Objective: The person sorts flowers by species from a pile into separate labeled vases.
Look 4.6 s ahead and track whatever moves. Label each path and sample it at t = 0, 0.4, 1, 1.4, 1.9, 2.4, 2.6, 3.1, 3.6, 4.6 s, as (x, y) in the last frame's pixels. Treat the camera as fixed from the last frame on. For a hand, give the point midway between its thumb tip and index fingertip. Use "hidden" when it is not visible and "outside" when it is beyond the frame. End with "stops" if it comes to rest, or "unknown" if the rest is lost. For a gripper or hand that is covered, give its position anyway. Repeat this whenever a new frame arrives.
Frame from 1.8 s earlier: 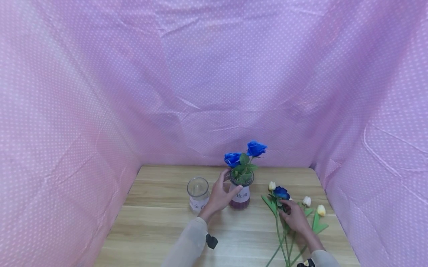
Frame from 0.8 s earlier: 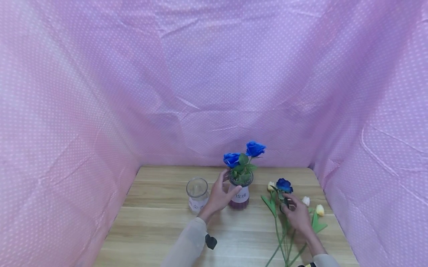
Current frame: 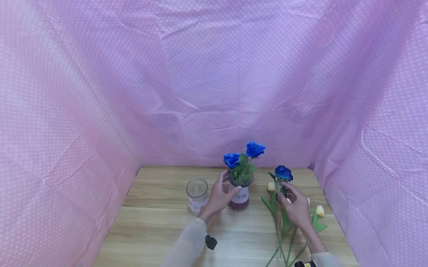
blue rose: (282, 184) (280, 177) (280, 169) (279, 167) (278, 157) (279, 145) (280, 141) (274, 132) (271, 129) (255, 143)
right hand: (280, 191) (279, 184) (276, 176) (275, 174) (273, 165) (275, 152) (275, 147) (269, 138) (266, 133) (250, 147)

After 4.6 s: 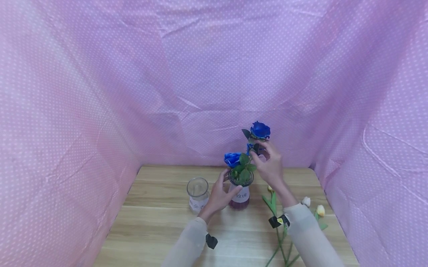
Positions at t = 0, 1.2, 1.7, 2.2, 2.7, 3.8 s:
blue rose: (256, 143) (248, 163) (247, 166) (246, 168) (245, 172) (245, 172)
right hand: (251, 147) (244, 173) (243, 178) (244, 180) (250, 180) (273, 198)

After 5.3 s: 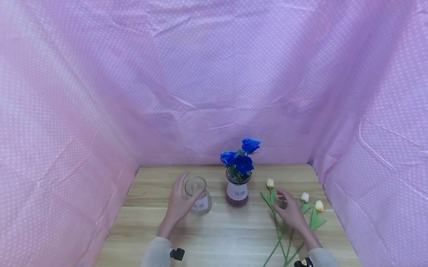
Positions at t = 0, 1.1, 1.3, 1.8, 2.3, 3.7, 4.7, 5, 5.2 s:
cream tulip with two leaves: (273, 207) (273, 207) (267, 206) (268, 205) (269, 203) (256, 195) (257, 193) (247, 191) (242, 189)
left hand: (193, 182) (189, 188) stops
right hand: (275, 199) (270, 201) (271, 201) (270, 202) (271, 200) (275, 185) (254, 182) (245, 181) (240, 178)

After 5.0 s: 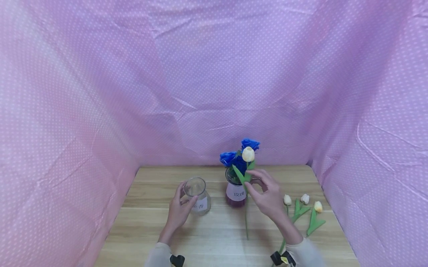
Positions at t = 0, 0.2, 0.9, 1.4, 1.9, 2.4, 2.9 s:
cream tulip with two leaves: (245, 188) (241, 187) (221, 171) (212, 160) (206, 154) (203, 156) (200, 170)
right hand: (244, 181) (239, 178) (218, 164) (210, 149) (205, 142) (202, 145) (198, 162)

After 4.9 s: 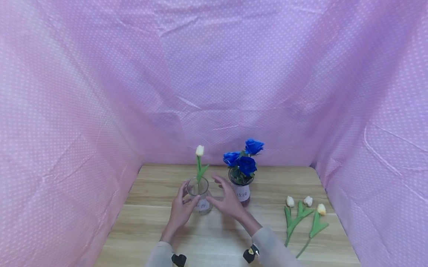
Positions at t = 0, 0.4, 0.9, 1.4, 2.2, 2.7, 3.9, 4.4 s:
right hand: (207, 188) (216, 198) (234, 207) (260, 208) (288, 210) (291, 213) (290, 212) (290, 208)

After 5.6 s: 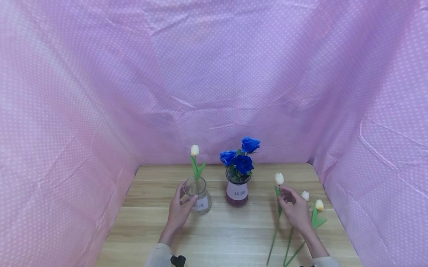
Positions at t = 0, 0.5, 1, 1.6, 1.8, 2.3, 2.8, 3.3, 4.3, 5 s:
white tulip: (279, 211) (276, 206) (269, 201) (259, 193) (256, 192) (247, 186) (238, 179) (228, 174) (212, 157) (206, 155)
right hand: (279, 195) (276, 189) (269, 183) (258, 174) (255, 173) (245, 167) (234, 160) (222, 156) (206, 138) (203, 136)

